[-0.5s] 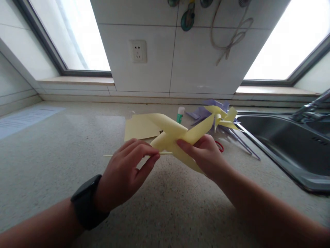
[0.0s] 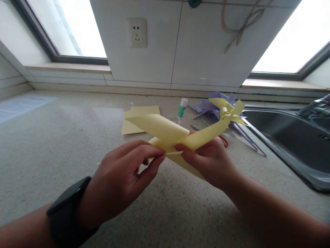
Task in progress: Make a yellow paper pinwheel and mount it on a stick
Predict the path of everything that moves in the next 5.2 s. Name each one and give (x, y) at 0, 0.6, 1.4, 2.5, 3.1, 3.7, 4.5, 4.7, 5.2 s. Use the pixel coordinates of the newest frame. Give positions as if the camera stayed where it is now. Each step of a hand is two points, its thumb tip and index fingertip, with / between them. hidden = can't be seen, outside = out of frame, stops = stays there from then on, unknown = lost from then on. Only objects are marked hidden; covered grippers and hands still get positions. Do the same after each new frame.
yellow paper pinwheel head: (175, 141) (175, 144) (192, 119) (192, 120) (191, 121) (192, 119) (182, 132) (179, 139) (182, 153)
thin yellow stick: (147, 158) (151, 159) (142, 152) (147, 151) (154, 153) (159, 150) (168, 153) (153, 163) (176, 166)
left hand: (160, 162)/(163, 158) (159, 162)/(163, 157) (135, 124)/(138, 124) (134, 126)/(140, 125) (140, 135)/(141, 142) (163, 163)/(171, 159) (166, 157)/(167, 161) (166, 163)/(171, 162) (164, 175)/(173, 167)
right hand: (174, 147)/(174, 148) (176, 147)/(176, 146) (191, 120)/(192, 124) (189, 121)/(192, 123) (190, 121)/(192, 123) (191, 120)/(192, 123) (181, 135)/(180, 135) (180, 143)/(180, 143) (181, 158)/(184, 159)

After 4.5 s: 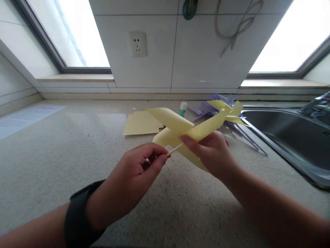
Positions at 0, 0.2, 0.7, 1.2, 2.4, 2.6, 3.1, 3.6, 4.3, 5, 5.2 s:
yellow paper pinwheel head: (181, 134) (179, 140) (182, 153) (183, 155) (185, 156) (184, 156) (185, 157) (182, 156) (178, 153) stops
thin yellow stick: (169, 154) (156, 164) (176, 165) (177, 165) (177, 166) (177, 166) (177, 167) (176, 165) (173, 160) stops
left hand: (167, 158)/(169, 161) (168, 163)/(172, 162) (166, 174)/(174, 166) (170, 175)/(174, 168) (165, 173)/(175, 169) (163, 171)/(173, 170) (164, 173)/(173, 172) (165, 170)/(173, 166) (166, 167)/(170, 164) stops
right hand: (181, 137)/(180, 137) (180, 144)/(181, 144) (181, 158)/(184, 158) (180, 162)/(183, 163) (181, 161)/(182, 163) (181, 162)/(183, 164) (183, 163)/(183, 166) (181, 167)/(182, 161) (178, 163)/(176, 158) (177, 157)/(175, 153) (178, 156)/(176, 152)

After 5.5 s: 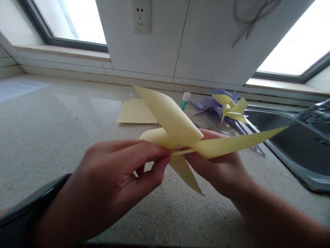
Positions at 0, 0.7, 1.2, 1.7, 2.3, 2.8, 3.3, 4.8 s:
yellow paper pinwheel head: (181, 145) (180, 138) (178, 138) (178, 140) (181, 147) (183, 148) stops
thin yellow stick: (174, 154) (152, 161) (151, 162) (151, 158) (174, 157) (177, 158) (176, 158) (179, 161)
left hand: (164, 162)/(172, 157) (164, 166)/(170, 164) (164, 166)/(170, 169) (164, 162)/(171, 158) (166, 164)/(170, 155) (162, 168)/(172, 158) (164, 169)/(173, 160) (166, 171)/(172, 170)
right hand: (182, 152)/(178, 151) (180, 138)/(180, 138) (177, 140)/(179, 141) (175, 148)/(177, 144) (175, 157)/(175, 155) (178, 158)/(175, 156) (177, 157)/(171, 153) (182, 158)/(178, 158)

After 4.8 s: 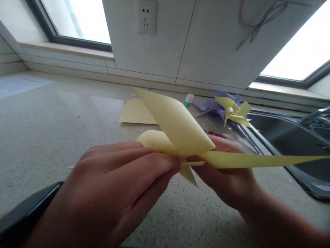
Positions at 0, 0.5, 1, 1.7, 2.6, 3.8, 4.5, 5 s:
left hand: (171, 173)/(177, 173) (171, 173)/(179, 171) (176, 175)/(180, 170) (173, 179)/(178, 170) (178, 181)/(183, 172) (172, 173)/(178, 168) (172, 176)/(181, 168) (173, 180)/(182, 170)
right hand: (186, 161)/(183, 161) (187, 160)/(184, 162) (185, 162)/(185, 165) (184, 164)/(187, 165) (183, 167)/(186, 163) (188, 162)/(184, 156) stops

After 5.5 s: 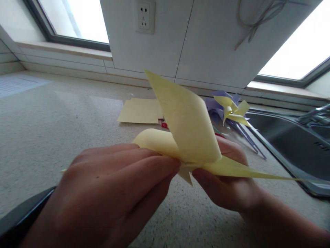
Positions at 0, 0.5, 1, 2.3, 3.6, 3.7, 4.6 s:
yellow paper pinwheel head: (193, 156) (191, 155) (187, 153) (183, 149) (184, 151) (184, 151) (187, 153)
thin yellow stick: (184, 165) (186, 164) (182, 162) (61, 168) (53, 166) (53, 166) (52, 169)
left hand: (170, 174)/(181, 166) (173, 177)/(182, 169) (169, 172)/(179, 166) (171, 166)/(171, 162) (169, 168)/(168, 166) (172, 168)/(171, 163) (175, 172)/(179, 163)
right hand: (184, 169)/(186, 163) (183, 165)/(185, 162) (182, 162)/(181, 155) (178, 159)/(178, 155) (176, 160)/(175, 154) (177, 159)/(174, 154) (181, 161)/(182, 166)

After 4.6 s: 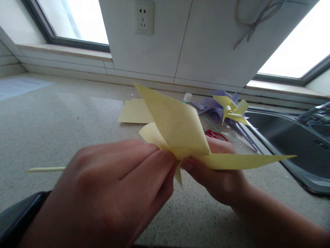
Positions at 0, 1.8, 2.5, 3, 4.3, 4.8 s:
yellow paper pinwheel head: (185, 153) (184, 154) (185, 154) (186, 156) (183, 147) (182, 144)
thin yellow stick: (54, 169) hidden (50, 172) (51, 177) (54, 168) (56, 148)
right hand: (179, 160)/(180, 165) (179, 159)/(180, 161) (176, 163)/(176, 155) (177, 166)/(177, 156) (180, 153)/(179, 151) (185, 150)/(182, 148)

